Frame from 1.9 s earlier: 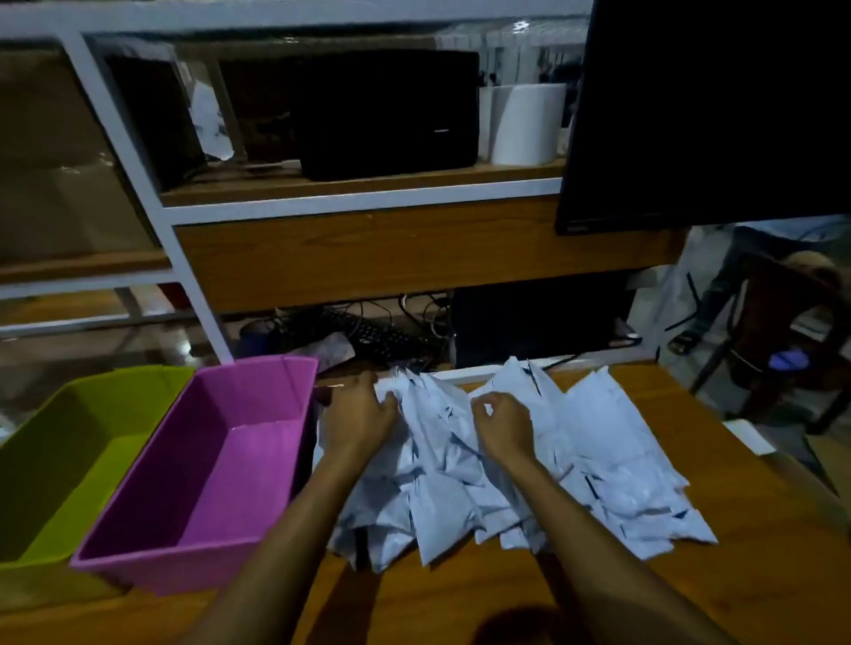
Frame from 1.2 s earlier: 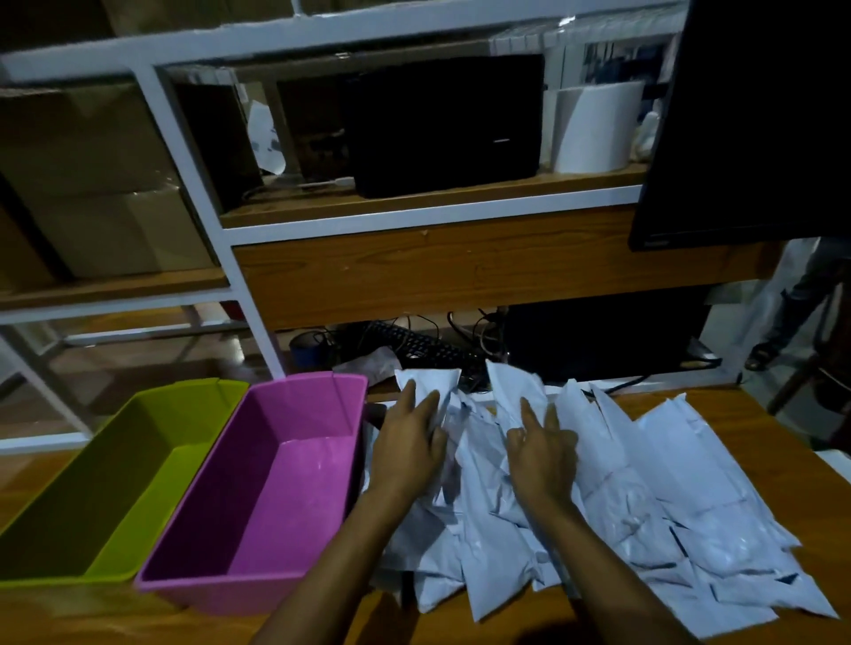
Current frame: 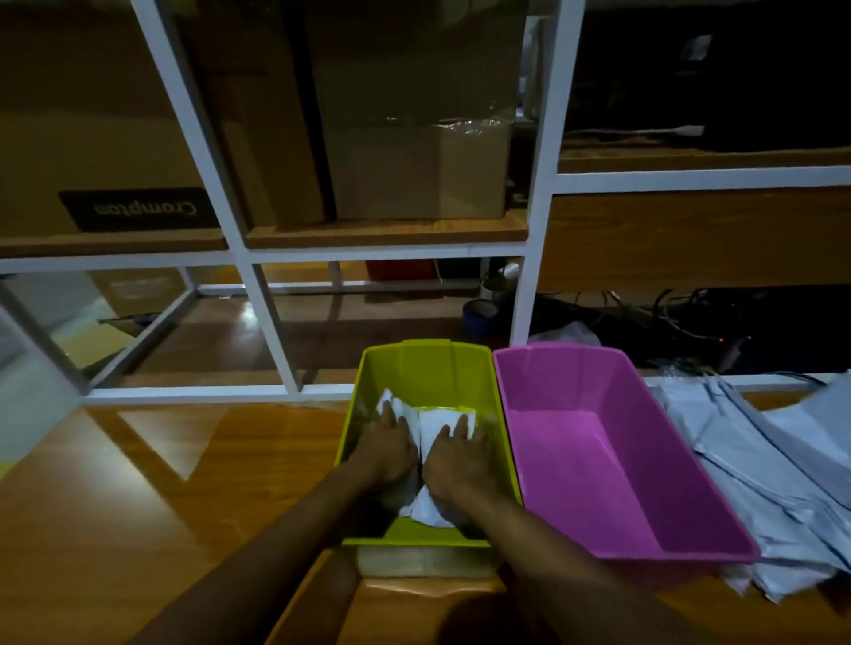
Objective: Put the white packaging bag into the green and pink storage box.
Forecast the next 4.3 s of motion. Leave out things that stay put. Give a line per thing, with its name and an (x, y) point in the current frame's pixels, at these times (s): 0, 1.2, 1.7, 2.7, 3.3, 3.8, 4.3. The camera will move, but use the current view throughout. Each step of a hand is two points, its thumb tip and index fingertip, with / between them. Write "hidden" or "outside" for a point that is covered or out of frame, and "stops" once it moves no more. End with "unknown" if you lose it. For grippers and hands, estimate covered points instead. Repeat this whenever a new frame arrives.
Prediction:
white packaging bag: hidden hidden (792, 487) outside (574, 466) (553, 477) (550, 477)
white packaging bag: hidden hidden outside outside (653, 400) (616, 461) (611, 463)
left hand: (414, 434)/(390, 434) (600, 447)/(581, 411) (809, 437)/(776, 410) (820, 395)/(846, 366) (581, 415)/(578, 410) (561, 513)/(542, 436) (558, 504)/(537, 437)
right hand: (435, 454)/(451, 426) (658, 475)/(660, 434) outside outside (658, 421)/(643, 404) (628, 503)/(596, 431) (606, 490)/(589, 432)

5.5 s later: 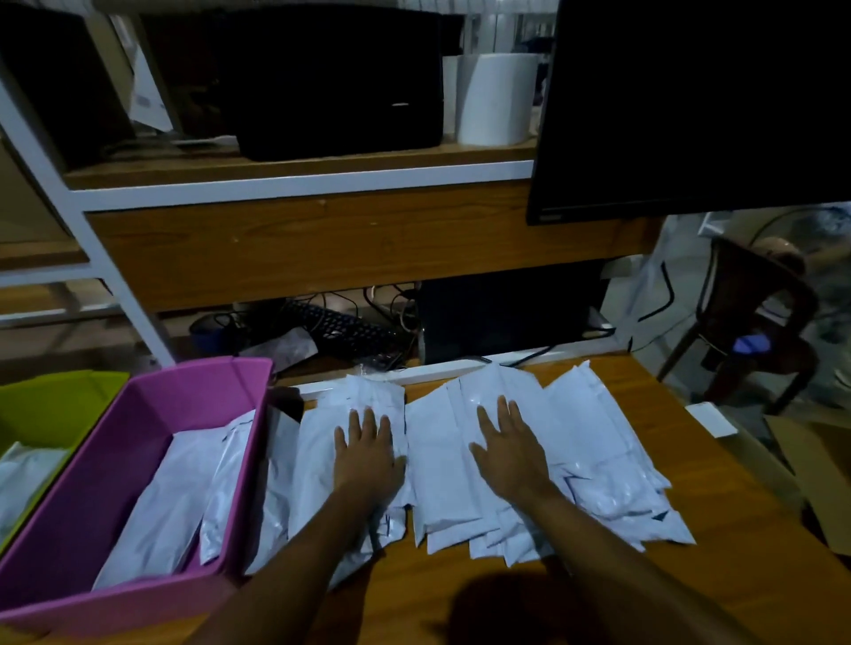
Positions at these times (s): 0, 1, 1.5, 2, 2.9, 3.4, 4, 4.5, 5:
white packaging bag: (370, 439) (326, 389) (4, 486) outside (25, 499) outside outside stops
white packaging bag: (508, 432) (451, 410) (126, 513) outside (60, 515) (39, 515) (31, 505) stops
left hand: (403, 450)/(384, 412) (326, 396)/(333, 360) outside/(5, 460) outside (6, 559)/(41, 462) outside/(14, 451) outside (194, 621)/(204, 559) (339, 463)/(340, 430)
right hand: (471, 448)/(483, 425) (471, 411)/(478, 381) (156, 495)/(181, 459) outside (42, 560)/(75, 462) (18, 522)/(60, 443) outside outside/(293, 588) (413, 487)/(426, 462)

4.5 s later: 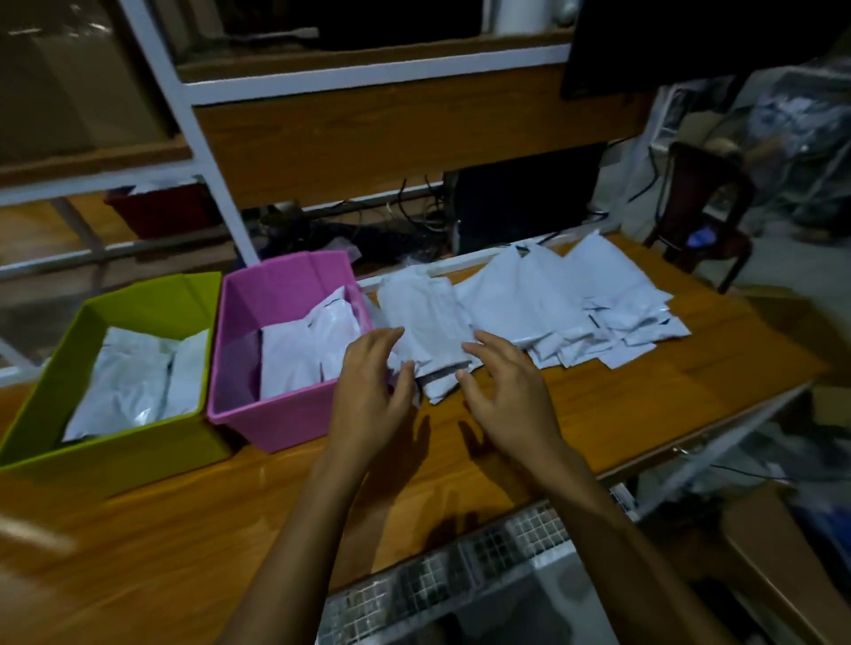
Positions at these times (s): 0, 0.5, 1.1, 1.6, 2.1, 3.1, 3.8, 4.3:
white packaging bag: (425, 319) (425, 319) (425, 319) (430, 297) (405, 286) (258, 319) (283, 367) (276, 360)
white packaging bag: hidden (499, 294) (499, 294) (493, 307) (506, 315) (309, 296) (331, 345) (336, 337)
left hand: (412, 360)/(404, 330) (446, 297)/(438, 277) (455, 304)/(423, 290) (429, 289)/(426, 264) (411, 278)/(402, 252) (264, 325)/(259, 308) (299, 372)/(283, 326) (294, 309)/(294, 276)
right hand: (459, 370)/(464, 344) (502, 308)/(504, 296) (471, 304)/(482, 285) (484, 322)/(484, 309) (483, 329)/(491, 335) (284, 295)/(295, 283) (342, 381)/(327, 320) (315, 301)/(321, 268)

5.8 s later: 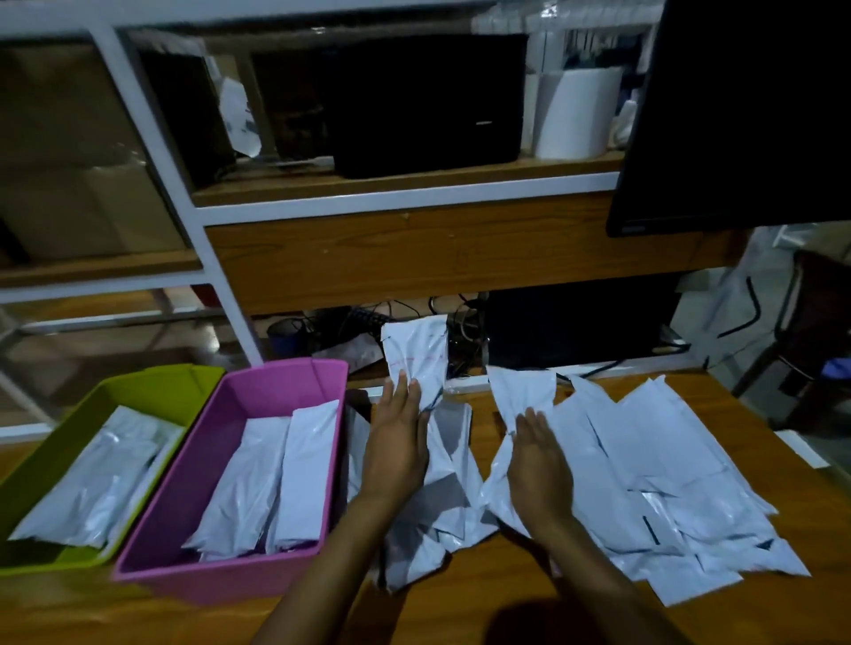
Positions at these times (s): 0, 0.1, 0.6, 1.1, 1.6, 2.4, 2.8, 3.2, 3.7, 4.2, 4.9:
white packaging bag: (418, 396) (392, 385) (100, 413) (84, 474) (124, 485) (103, 470) stops
white packaging bag: (521, 442) (502, 427) (186, 430) (119, 461) (159, 491) (145, 478) stops
white packaging bag: hidden hidden hidden hidden hidden hidden (571, 467) (571, 467) (571, 467) (571, 467) (540, 459)
left hand: (425, 408)/(416, 379) (399, 402)/(391, 368) (90, 432)/(105, 399) (79, 478)/(95, 467) (109, 521)/(141, 433) (63, 464)/(62, 419) (251, 613)/(260, 554) (418, 535)/(419, 492) (461, 449)/(447, 424) (467, 473)/(450, 442) (425, 449)/(431, 438)
right hand: (521, 453)/(523, 427) (495, 429)/(504, 404) (202, 422)/(213, 386) (134, 456)/(143, 440) (159, 526)/(179, 445) (97, 478)/(126, 426) (274, 635)/(302, 574) (472, 561)/(487, 519) (543, 477)/(557, 443) (553, 495)/(551, 454) (539, 466)/(547, 427)

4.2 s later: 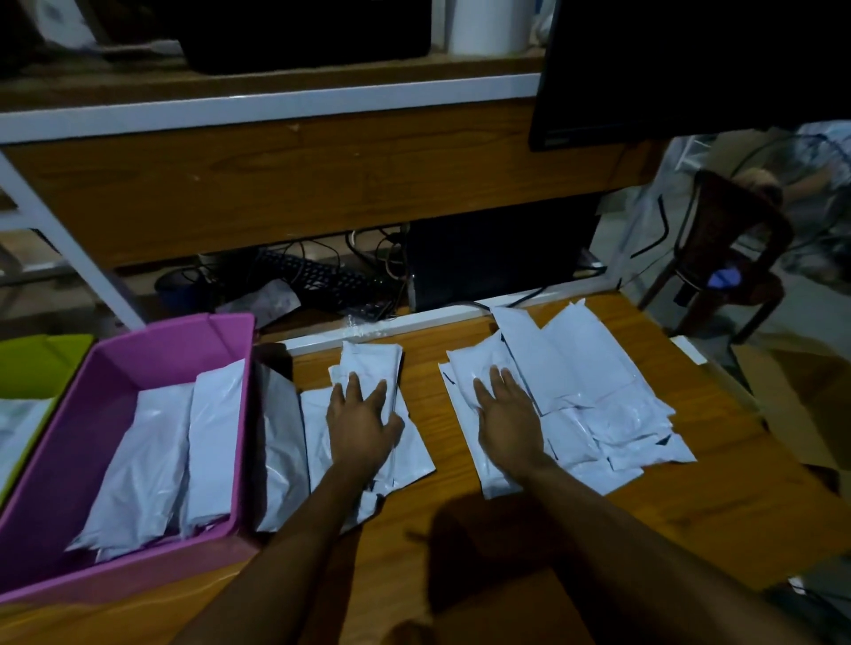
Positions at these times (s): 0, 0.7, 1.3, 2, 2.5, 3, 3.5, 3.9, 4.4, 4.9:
white packaging bag: (370, 399) (371, 395) (79, 459) (141, 465) (124, 477) (118, 463) stops
white packaging bag: (495, 392) (467, 397) (226, 446) (212, 439) (193, 444) (204, 437) stops
white packaging bag: hidden hidden hidden (341, 453) (341, 453) (341, 453) (358, 473) (362, 460) (346, 426) (110, 548)
white packaging bag: hidden hidden (391, 426) (391, 426) (391, 426) (391, 426) (391, 423) (403, 414) (423, 404) (270, 509)
left hand: (398, 416)/(379, 387) (347, 401)/(354, 388) (19, 444)/(6, 402) (167, 462)/(159, 417) (148, 416)/(151, 408) (216, 422)/(226, 383) (344, 455)/(339, 430) (372, 434)/(339, 408) (340, 410)/(339, 367) (111, 526)/(89, 459)
right hand: (483, 425)/(481, 386) (466, 403)/(473, 363) (230, 417)/(229, 364) (179, 434)/(207, 387) (162, 415)/(195, 370) (330, 431)/(340, 395) (383, 421)/(390, 385) (390, 427)/(396, 401) (418, 416)/(422, 392) (263, 532)/(266, 485)

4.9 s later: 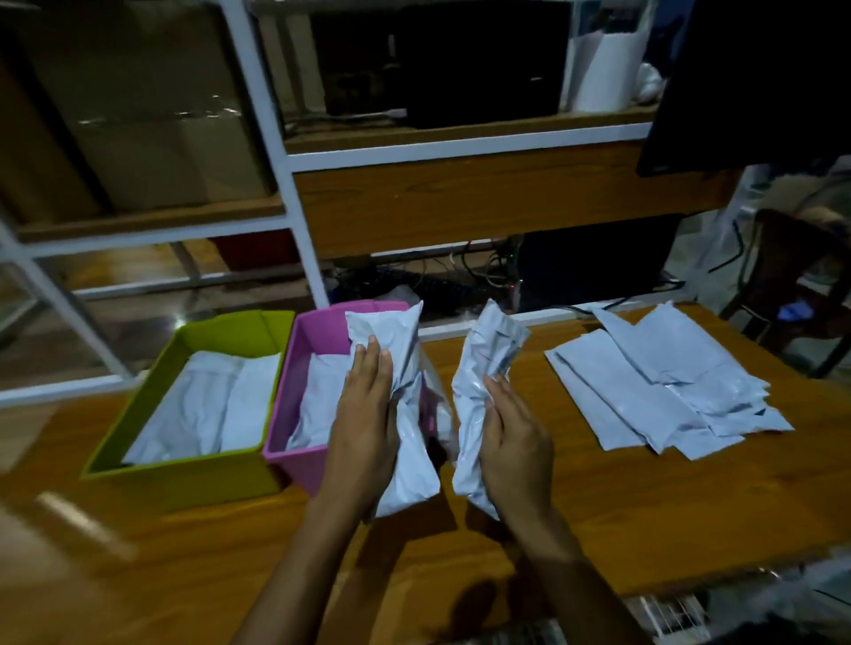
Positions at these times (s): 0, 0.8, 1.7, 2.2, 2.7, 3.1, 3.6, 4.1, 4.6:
white packaging bag: (396, 406) (162, 377) (208, 413) (186, 404) stops
white packaging bag: (484, 399) (225, 366) (269, 403) (244, 399) (244, 399) (244, 399) hidden hidden hidden
white packaging bag: (625, 386) (625, 386) (625, 386) (625, 386) (625, 386) (625, 386) (625, 386) (615, 385) (603, 377)
white packaging bag: (702, 352) (702, 352) (702, 352) (702, 352) (702, 352) (702, 352) (702, 352) (688, 348) (673, 360)
left hand: (390, 396)/(387, 348) (164, 365)/(157, 331) (214, 440)/(216, 371) (195, 395)/(192, 340) (354, 469)/(343, 422) (541, 496)/(529, 450) (620, 389)/(612, 363) (629, 367)/(610, 369) (610, 361)/(596, 353)
right hand: (488, 407)/(487, 378) (230, 358)/(228, 336) (255, 438)/(249, 372) (220, 393)/(232, 332) (409, 481)/(422, 425) (610, 506)/(620, 462) (696, 403)/(699, 380) (679, 374)/(676, 346) (670, 391)/(658, 361)

